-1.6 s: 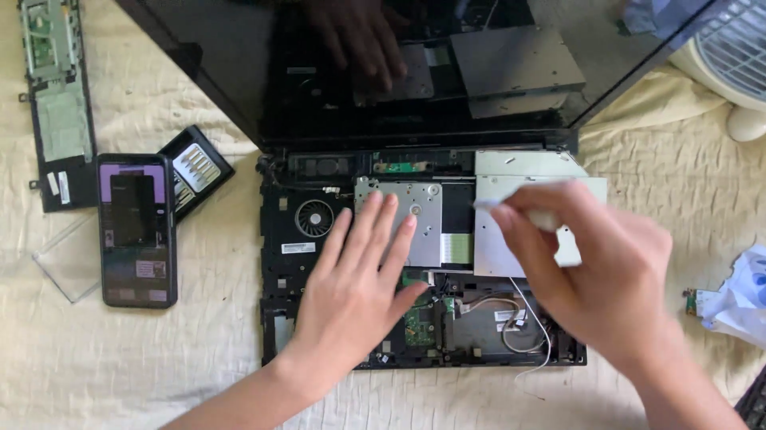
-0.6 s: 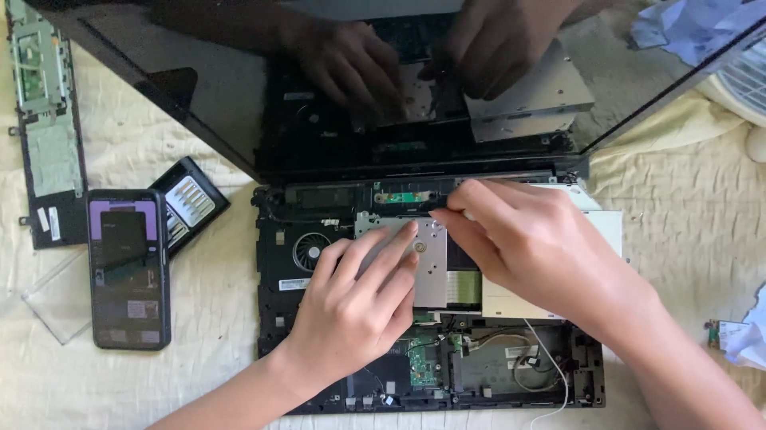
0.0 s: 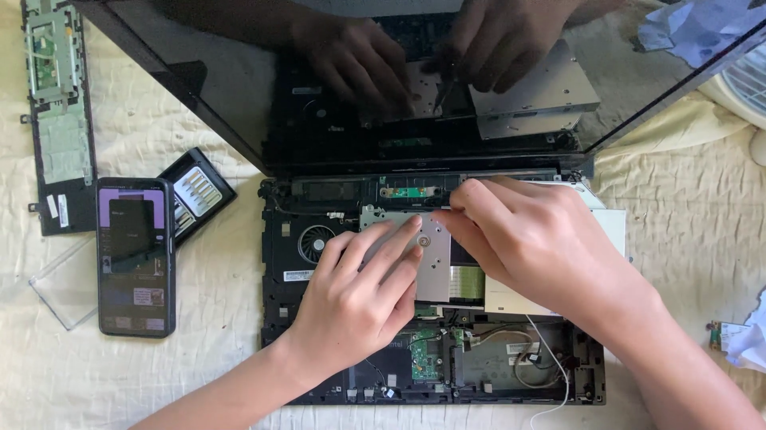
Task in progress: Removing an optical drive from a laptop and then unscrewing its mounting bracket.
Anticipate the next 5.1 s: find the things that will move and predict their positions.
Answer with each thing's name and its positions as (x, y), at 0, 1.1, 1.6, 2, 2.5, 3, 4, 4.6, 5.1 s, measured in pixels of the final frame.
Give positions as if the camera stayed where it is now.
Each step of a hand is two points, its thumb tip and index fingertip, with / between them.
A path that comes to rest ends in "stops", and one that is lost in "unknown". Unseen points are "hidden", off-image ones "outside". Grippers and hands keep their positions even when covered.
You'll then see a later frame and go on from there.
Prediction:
right hand: (449, 207)/(480, 217) (447, 203)/(455, 188) (450, 210)/(447, 193) (454, 209)/(465, 197) (459, 218)/(452, 201) (448, 209)/(459, 198) (461, 221)/(440, 189) (461, 217)/(456, 206) (455, 216)/(461, 207)

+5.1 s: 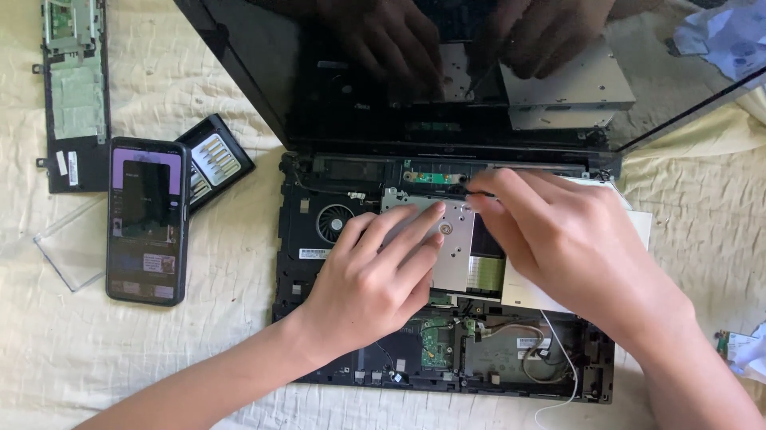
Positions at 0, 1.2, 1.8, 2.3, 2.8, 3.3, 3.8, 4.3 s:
white precision screwdriver: (482, 195) (495, 207) (494, 203) (489, 187) (469, 207) (545, 183) (630, 156) (646, 146)
left hand: (426, 261)/(434, 241) (429, 270)/(450, 229) (429, 268)/(450, 229) (428, 266)/(450, 227) (427, 265)/(449, 230) (427, 263)/(452, 227) (447, 291)/(458, 228) (446, 318)/(447, 251)
right hand: (484, 200)/(492, 191) (487, 205)/(483, 184) (485, 201)/(483, 181) (512, 189)/(492, 171) (484, 208)/(485, 196) (500, 213)/(489, 199) (618, 152)/(615, 141) (651, 155)/(646, 141)

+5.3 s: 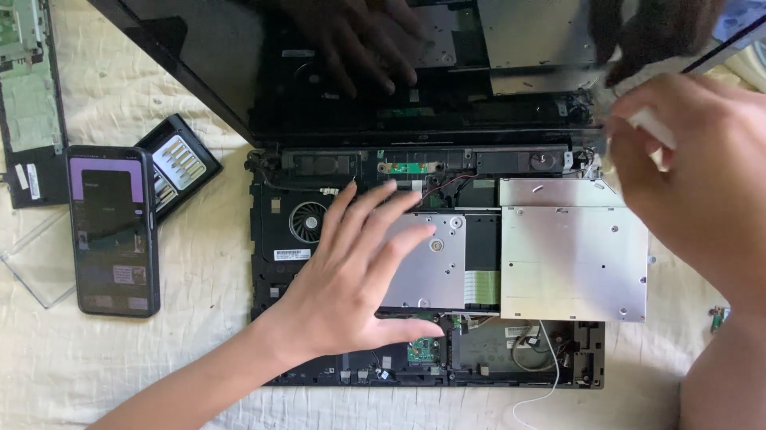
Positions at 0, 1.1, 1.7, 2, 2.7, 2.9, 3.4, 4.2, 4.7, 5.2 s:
white precision screwdriver: (651, 125) hidden (373, 212) (375, 212) (376, 213) (376, 214) (370, 213) (360, 212) stops
left hand: (443, 320)/(426, 226) (393, 248)/(356, 205) (392, 244)/(361, 215) stops
right hand: (632, 126)/(619, 114) (358, 202)/(385, 209) (355, 205)/(377, 209) (357, 206)/(379, 210) (360, 208)/(379, 208) (358, 208)/(381, 213) (353, 208)/(379, 219) (358, 203)/(364, 200) (362, 213)/(368, 193) (370, 223)/(352, 199)

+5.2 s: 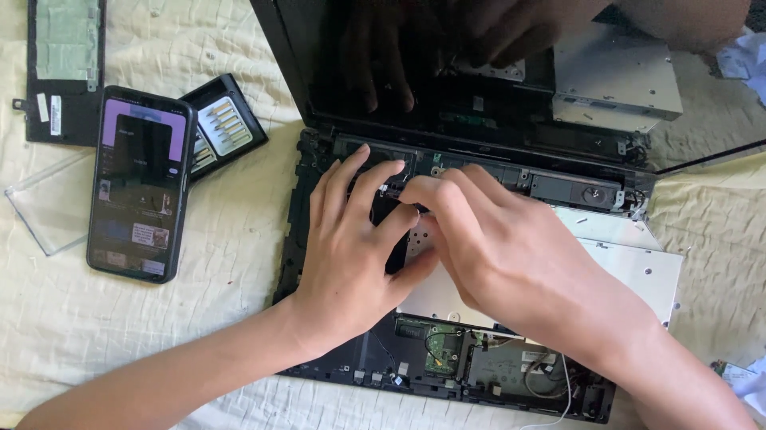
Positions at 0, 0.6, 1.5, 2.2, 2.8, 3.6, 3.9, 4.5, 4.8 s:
white precision screwdriver: (427, 206) (427, 204) (424, 205) (425, 204) (445, 209) (474, 217) (668, 208) (671, 187) (669, 190)
left hand: (433, 245)/(416, 213) (436, 246)/(418, 216) (432, 244)/(418, 220) (431, 245)/(416, 219) (430, 243)/(420, 211) (446, 246)/(411, 223) stops
right hand: (433, 223)/(425, 195) (426, 210)/(433, 193) (429, 207)/(440, 198) (437, 210)/(443, 196) (442, 235)/(442, 219) (473, 227)/(472, 202) (642, 222)/(649, 218) (658, 200)/(656, 189) (659, 200)/(659, 190)

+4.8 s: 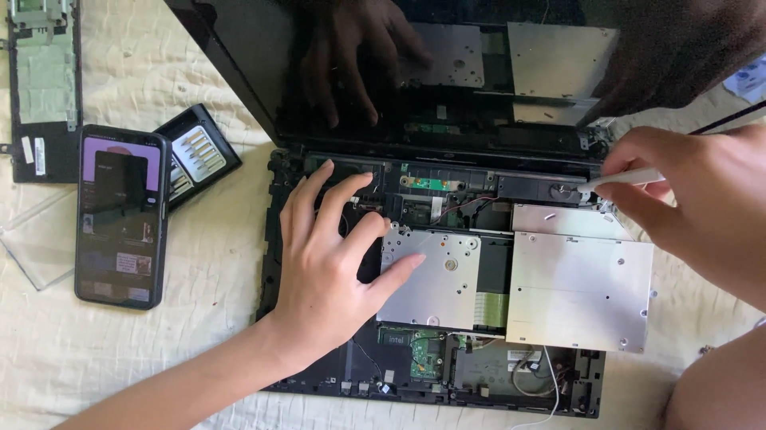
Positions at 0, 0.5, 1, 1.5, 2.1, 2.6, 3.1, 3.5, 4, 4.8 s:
white precision screwdriver: (631, 178) (525, 240) hidden hidden hidden hidden (387, 237) hidden hidden hidden
left hand: (417, 255)/(383, 237) (415, 252)/(381, 236) (401, 254)/(382, 230) (397, 251)/(379, 237) (399, 256)/(377, 239) (391, 253)/(374, 242) (403, 255)/(380, 230) (404, 255)/(381, 237) (396, 256)/(381, 234) (390, 257)/(380, 235)
right hand: (623, 188)/(622, 179) (497, 227)/(496, 220) (399, 271)/(397, 257) (383, 234)/(399, 238) (396, 263)/(383, 246) (374, 246)/(379, 236) (387, 238)/(390, 228) (387, 248)/(386, 235) (397, 272)/(379, 246) (379, 270)/(382, 243)

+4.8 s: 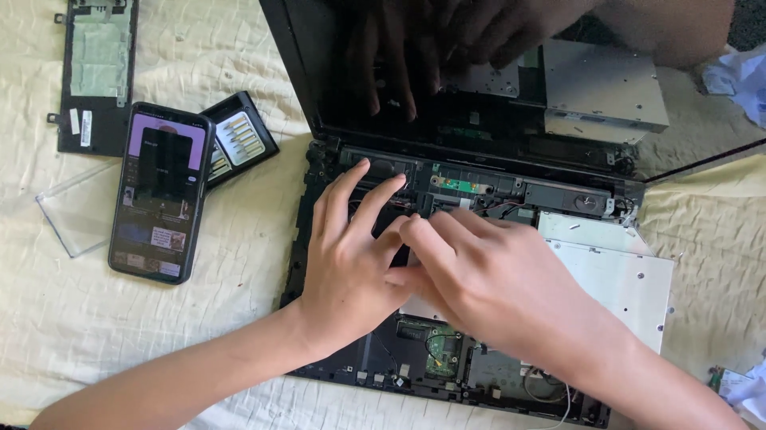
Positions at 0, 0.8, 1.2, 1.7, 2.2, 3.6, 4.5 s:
white precision screwdriver: hidden hidden hidden hidden hidden (647, 201) (631, 189)
left hand: (417, 255)/(410, 232) (423, 254)/(413, 228) (427, 255)/(414, 229) (424, 255)/(414, 229) (424, 254)/(413, 232) (446, 259)/(413, 235) (447, 261)/(414, 240)
right hand: (411, 264)/(418, 237) (429, 265)/(422, 239) (436, 272)/(421, 242) (425, 260)/(418, 234) (433, 270)/(420, 245) (643, 203)/(643, 206) (643, 189)/(641, 197)

